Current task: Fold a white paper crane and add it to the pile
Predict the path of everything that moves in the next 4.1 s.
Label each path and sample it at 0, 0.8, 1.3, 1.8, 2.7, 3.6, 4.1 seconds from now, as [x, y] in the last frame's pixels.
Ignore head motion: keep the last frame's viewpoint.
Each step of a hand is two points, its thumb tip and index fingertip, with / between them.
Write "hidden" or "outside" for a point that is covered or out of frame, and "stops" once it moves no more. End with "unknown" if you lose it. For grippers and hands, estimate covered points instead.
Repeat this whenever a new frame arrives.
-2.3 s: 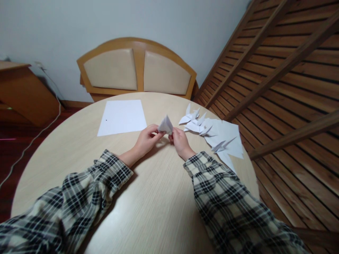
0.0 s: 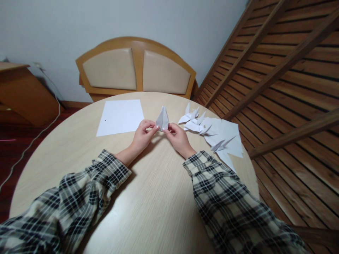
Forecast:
partly folded white paper crane: [163, 120] [163, 134] [163, 134] [164, 121] [165, 130] [165, 138] [166, 139]
left hand: [158, 128]/[158, 128] [158, 133]/[162, 123] [157, 132]/[159, 127] [158, 129]/[156, 131] [163, 135]/[161, 135] [167, 137]/[165, 144] [169, 142]/[165, 144]

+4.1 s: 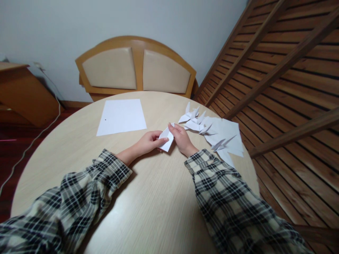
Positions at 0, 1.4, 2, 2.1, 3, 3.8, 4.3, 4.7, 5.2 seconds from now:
partly folded white paper crane: [167, 138] [164, 132] [159, 123] [158, 122] [158, 124] [157, 123] [162, 128] stops
left hand: [169, 141]/[165, 144] [167, 139]/[164, 138] [161, 133]/[162, 133] [160, 133]/[160, 132] [161, 131]/[162, 129] [157, 124]/[157, 129] [160, 129]/[160, 133] [161, 129]/[160, 134] [163, 130]/[162, 133]
right hand: [168, 124]/[170, 133] [167, 126]/[166, 120] [161, 133]/[159, 132] [159, 136]/[156, 135] [161, 135]/[154, 130] [165, 137]/[154, 131] [166, 125]/[168, 133] [165, 126]/[169, 135] [164, 127]/[169, 136]

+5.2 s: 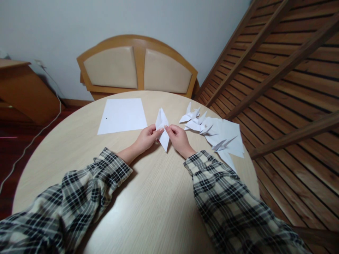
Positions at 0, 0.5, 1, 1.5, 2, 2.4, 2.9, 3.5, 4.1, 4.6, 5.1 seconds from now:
partly folded white paper crane: [163, 129] [163, 130] [163, 129] [164, 128] [164, 127] [166, 125] [156, 124] [166, 132] [166, 136] stops
left hand: [164, 130]/[163, 133] [165, 130]/[162, 134] [165, 130]/[162, 135] [161, 128]/[159, 135] [161, 128]/[158, 128] [163, 129]/[161, 129] [162, 127]/[161, 128] [167, 139]/[167, 139] [165, 142]/[165, 144] [165, 141]/[165, 143] [166, 138]/[165, 140]
right hand: [165, 126]/[170, 136] [164, 128]/[168, 135] [165, 127]/[168, 133] [169, 124]/[169, 133] [167, 125]/[171, 133] [165, 127]/[167, 131] [164, 129]/[159, 128] [170, 126]/[171, 113] [174, 124]/[174, 113] [175, 124]/[172, 120] [173, 124]/[169, 118]

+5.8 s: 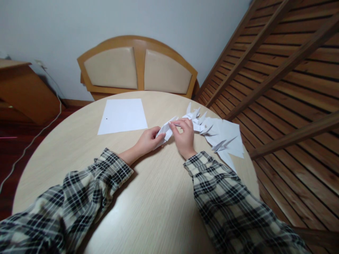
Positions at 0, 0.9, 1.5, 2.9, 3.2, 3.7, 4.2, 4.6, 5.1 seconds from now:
partly folded white paper crane: [166, 131] [160, 126] [161, 125] [163, 126] [162, 126] [162, 126] [162, 127] [162, 128] [160, 130]
left hand: [165, 135]/[163, 139] [161, 130]/[162, 129] [161, 130]/[163, 129] [160, 126]/[162, 133] [159, 126]/[161, 133] [159, 125]/[161, 132] [159, 126]/[161, 133] [159, 127]/[162, 134] [162, 128]/[162, 133]
right hand: [170, 124]/[169, 124] [166, 133]/[157, 125] [165, 133]/[157, 130] [171, 125]/[170, 123] [167, 127]/[165, 129] [168, 130]/[165, 123] [168, 131]/[166, 129] [169, 131]/[166, 131] [168, 131]/[163, 130]

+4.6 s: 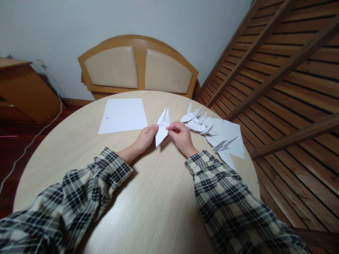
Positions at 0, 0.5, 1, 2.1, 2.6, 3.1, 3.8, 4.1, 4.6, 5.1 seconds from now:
partly folded white paper crane: [163, 128] [161, 129] [161, 129] [163, 131] [162, 130] [164, 132] [165, 132] [165, 135] [165, 152] [165, 157]
left hand: [159, 126]/[162, 134] [163, 127]/[163, 133] [163, 128]/[163, 132] [164, 131]/[163, 134] [163, 130]/[163, 133] [164, 129]/[164, 136] [164, 130]/[162, 136] [165, 134]/[162, 142] [164, 150]/[164, 157] [169, 156]/[170, 171]

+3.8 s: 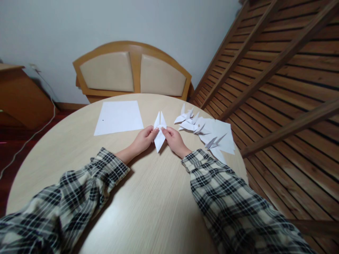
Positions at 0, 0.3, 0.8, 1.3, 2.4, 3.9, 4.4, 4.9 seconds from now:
partly folded white paper crane: [159, 132] [159, 135] [160, 149] [160, 154] [163, 158] [162, 145] [165, 142] [164, 147]
left hand: [159, 130]/[157, 136] [159, 133]/[157, 141] [159, 147]/[159, 154] [164, 153]/[165, 167] [166, 157]/[165, 167] [161, 147]/[158, 162] [165, 151]/[158, 165] [164, 150]/[159, 161]
right hand: [162, 128]/[161, 136] [160, 132]/[160, 138] [164, 144]/[162, 154] [166, 147]/[167, 160] [163, 149]/[163, 158] [164, 146]/[164, 154] [167, 143]/[167, 153] [167, 144]/[166, 152]

